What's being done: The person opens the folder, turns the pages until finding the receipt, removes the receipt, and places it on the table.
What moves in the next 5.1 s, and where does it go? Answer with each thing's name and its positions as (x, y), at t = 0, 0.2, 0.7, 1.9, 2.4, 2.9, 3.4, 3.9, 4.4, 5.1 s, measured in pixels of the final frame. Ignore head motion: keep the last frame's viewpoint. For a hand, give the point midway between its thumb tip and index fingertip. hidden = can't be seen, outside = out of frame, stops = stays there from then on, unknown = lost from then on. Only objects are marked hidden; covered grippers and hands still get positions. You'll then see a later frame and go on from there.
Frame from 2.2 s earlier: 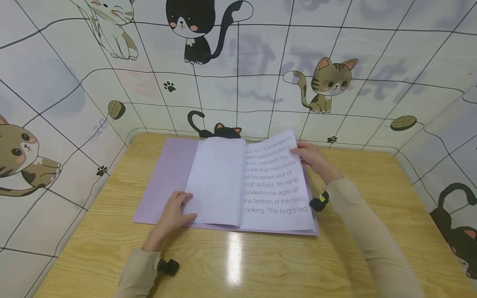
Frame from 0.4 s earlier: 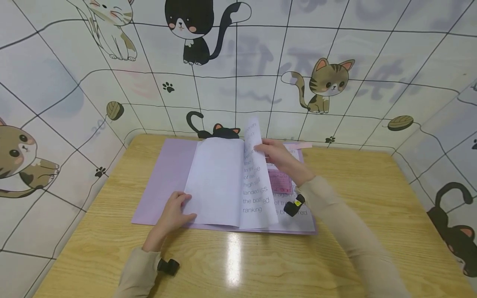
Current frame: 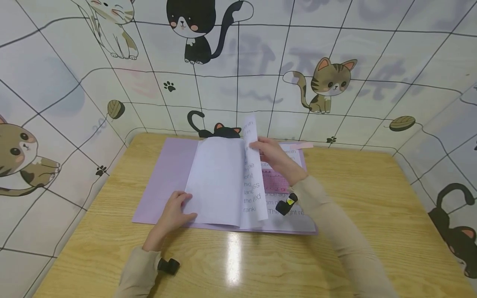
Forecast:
white printed page: (253, 172) (251, 172) (241, 170) (225, 173) (222, 173) (218, 177) (215, 178) (215, 180) stops
left hand: (196, 206) (197, 206) (196, 207) (215, 205) (204, 199) (194, 199) (187, 201) (186, 205) (185, 206) (187, 210)
right hand: (252, 142) (250, 141) (242, 141) (232, 144) (231, 145) (236, 150) (252, 150) (267, 153) (283, 157) (297, 162)

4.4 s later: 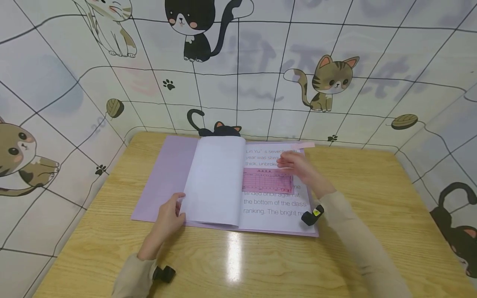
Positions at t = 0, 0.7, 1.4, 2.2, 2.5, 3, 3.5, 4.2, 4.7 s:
pink receipt: (268, 180) (268, 180) (268, 180) (268, 182) (268, 182) (269, 182) (269, 183) (275, 181) (284, 181)
right hand: (283, 156) (298, 161) (298, 167) (294, 169) (292, 172) (291, 174) (292, 174) (298, 173) (306, 172)

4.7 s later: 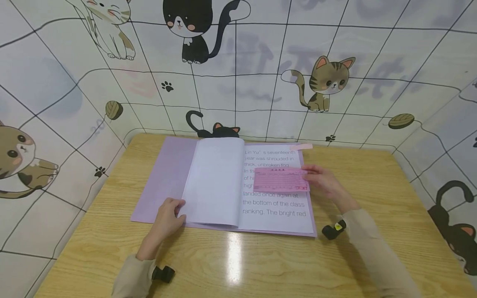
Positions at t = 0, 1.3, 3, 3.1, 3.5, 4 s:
pink receipt: (281, 180) (314, 179) hidden (343, 196) (340, 195) hidden
right hand: (305, 172) (340, 175) unknown

